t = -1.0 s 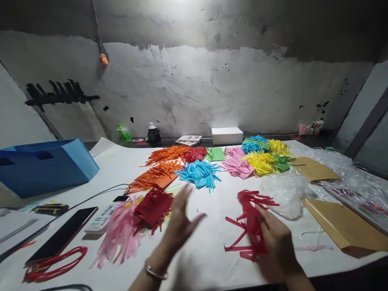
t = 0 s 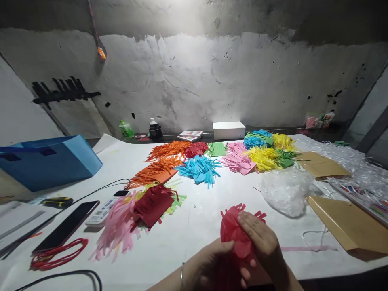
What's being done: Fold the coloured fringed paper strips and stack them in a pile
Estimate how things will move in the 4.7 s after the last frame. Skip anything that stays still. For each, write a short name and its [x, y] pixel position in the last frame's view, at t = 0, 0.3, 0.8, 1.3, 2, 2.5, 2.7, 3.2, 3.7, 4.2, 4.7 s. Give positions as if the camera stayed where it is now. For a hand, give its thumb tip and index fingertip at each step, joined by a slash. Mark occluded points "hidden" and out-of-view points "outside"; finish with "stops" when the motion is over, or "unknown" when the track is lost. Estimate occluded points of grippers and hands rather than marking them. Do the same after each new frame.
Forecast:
red fringed paper sheet: [235, 238] [255, 214] [215, 240] [216, 242] [216, 249] [218, 244] [214, 243] [217, 246] [217, 246] [214, 247] [217, 251]
right hand: [254, 230]/[242, 217] [284, 221]/[267, 205] [232, 256]/[217, 245] [233, 265]/[224, 252] [231, 256]/[221, 254] [233, 233]/[233, 238] [223, 244]/[217, 243] [226, 252]/[219, 253] [227, 237]/[226, 241] [218, 248]/[216, 254] [230, 241]/[229, 249]

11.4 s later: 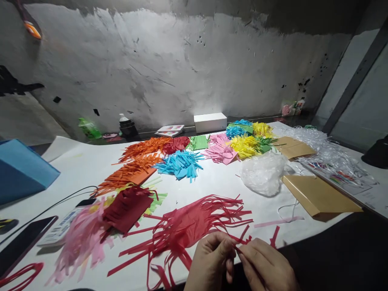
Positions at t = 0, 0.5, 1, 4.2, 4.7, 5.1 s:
folded stack of red fringed paper: [128, 208] [128, 208] [128, 208] [189, 138] [199, 156] [199, 156]
red fringed paper sheet: [238, 249] [236, 249] [237, 253] [96, 213] stops
red fringed paper sheet: [188, 224] [188, 224] [188, 224] [188, 224] [201, 218] [200, 235]
left hand: [230, 238]/[233, 251] [229, 238]/[232, 252] [235, 243]/[231, 258] [189, 133]/[186, 130] [214, 240]/[215, 236] [203, 270]/[207, 257]
right hand: [246, 256]/[237, 256] [245, 255]/[235, 255] [245, 256]/[239, 267] unknown

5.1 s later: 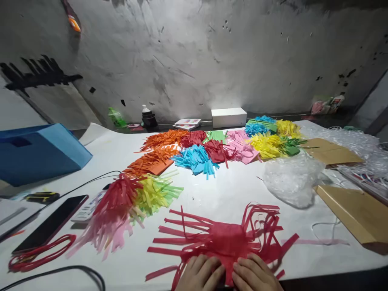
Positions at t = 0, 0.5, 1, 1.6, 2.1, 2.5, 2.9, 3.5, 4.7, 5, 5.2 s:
red fringed paper sheet: [227, 247] [227, 254] [225, 246] [222, 258] [222, 254] [216, 258] [223, 258] [226, 282] outside [272, 276] [278, 261]
left hand: [223, 280]/[227, 264] [210, 267]/[217, 274] [207, 238]/[211, 248] [215, 263]/[220, 272] [204, 247]/[207, 257] [213, 257]/[214, 264] [204, 252]/[208, 259] [215, 278]/[218, 290] outside unknown
right hand: [242, 278]/[231, 276] [245, 270]/[236, 271] [237, 241]/[230, 233] [234, 265]/[225, 262] [232, 243]/[229, 241] [225, 259]/[220, 261] [239, 248]/[236, 255] [240, 280]/outside outside unknown

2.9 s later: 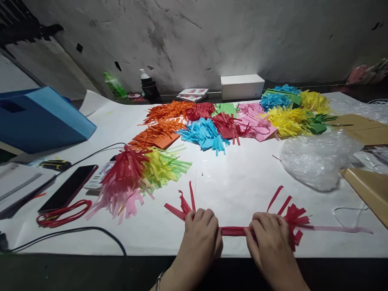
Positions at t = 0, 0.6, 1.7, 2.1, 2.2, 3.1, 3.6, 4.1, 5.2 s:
red fringed paper sheet: [233, 231] [237, 253] outside [289, 256] [294, 242] [309, 200] [302, 199] [304, 200] [309, 203]
left hand: [214, 224]/[218, 230] [227, 251]/[229, 260] outside unknown
right hand: [252, 226]/[248, 230] [253, 255]/[248, 264] outside unknown

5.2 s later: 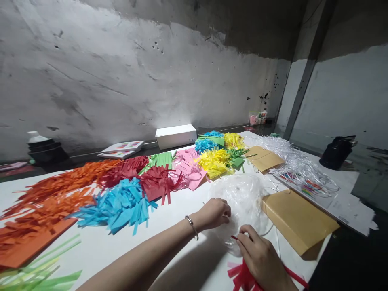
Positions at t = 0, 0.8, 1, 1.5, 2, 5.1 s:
red fringed paper sheet: [242, 263] outside outside outside outside hidden
stack of blue fringed paper: [117, 206] [117, 206] [117, 206] [117, 206] [117, 206] outside
left hand: [227, 222]/[230, 221] outside outside unknown
right hand: [242, 240]/[237, 243] outside outside unknown

